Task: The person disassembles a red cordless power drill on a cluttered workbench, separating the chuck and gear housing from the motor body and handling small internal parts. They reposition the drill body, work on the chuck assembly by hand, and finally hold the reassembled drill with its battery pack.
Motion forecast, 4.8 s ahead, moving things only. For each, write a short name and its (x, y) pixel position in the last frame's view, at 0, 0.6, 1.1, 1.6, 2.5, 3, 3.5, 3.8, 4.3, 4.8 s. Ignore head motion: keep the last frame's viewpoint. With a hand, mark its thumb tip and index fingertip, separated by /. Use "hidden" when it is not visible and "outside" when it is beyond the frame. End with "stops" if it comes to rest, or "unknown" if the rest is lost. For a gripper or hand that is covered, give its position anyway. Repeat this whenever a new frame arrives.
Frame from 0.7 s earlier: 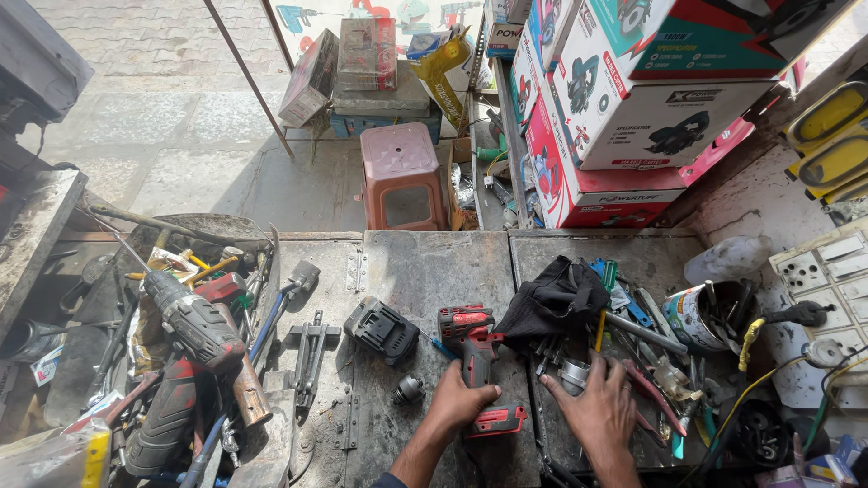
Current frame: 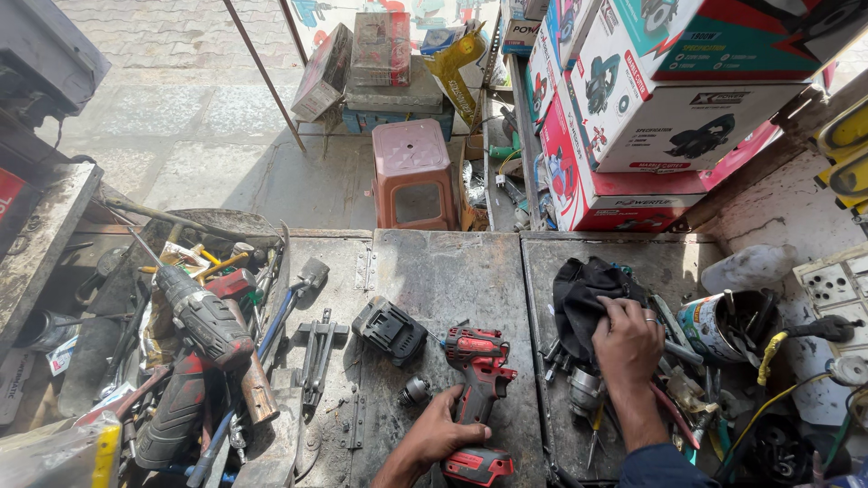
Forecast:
red and grey cordless drill: (479, 396) (474, 403) (473, 413) (479, 414) (471, 419) (473, 409) (475, 405) (478, 406) stops
thin metal ring: hidden (505, 359) (538, 341) (485, 318) stops
left hand: (487, 432)/(474, 392) (478, 450)/(476, 409) (473, 460)/(468, 419) (466, 455)/(463, 415) outside/(425, 422) (478, 474)/(423, 402) (471, 473)/(424, 405) (476, 470)/(427, 404) (478, 468)/(428, 404) (483, 467)/(433, 405)
right hand: (604, 320)/(599, 300) (525, 373)/(518, 356) (546, 346)/(546, 332) (491, 307)/(502, 297) (482, 362)/(491, 343) (498, 346)/(508, 332) (498, 345)/(507, 329) (506, 345)/(509, 329) (519, 372)/(524, 340) (528, 365)/(528, 341)

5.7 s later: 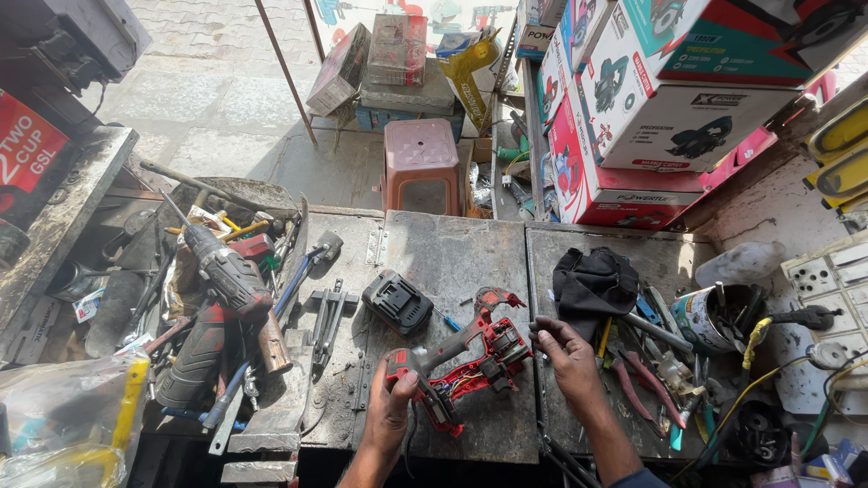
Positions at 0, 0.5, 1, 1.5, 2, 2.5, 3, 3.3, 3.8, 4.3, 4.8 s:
left hand: (410, 375)/(414, 363) (400, 377)/(416, 361) (393, 374)/(405, 362) (392, 382)/(399, 365) (400, 379)/(408, 361) (403, 381)/(403, 361) (465, 427)/(431, 356) (467, 432)/(433, 358) (463, 423)/(427, 350) (465, 421)/(432, 353) (469, 431)/(436, 349)
right hand: (543, 334)/(536, 321) (523, 367)/(531, 335) (485, 396)/(531, 329) (477, 392)/(534, 331) (529, 398)/(537, 376) (542, 392)/(543, 373) (537, 345)/(529, 329) (533, 348)/(528, 327) (525, 341)/(517, 320) stops

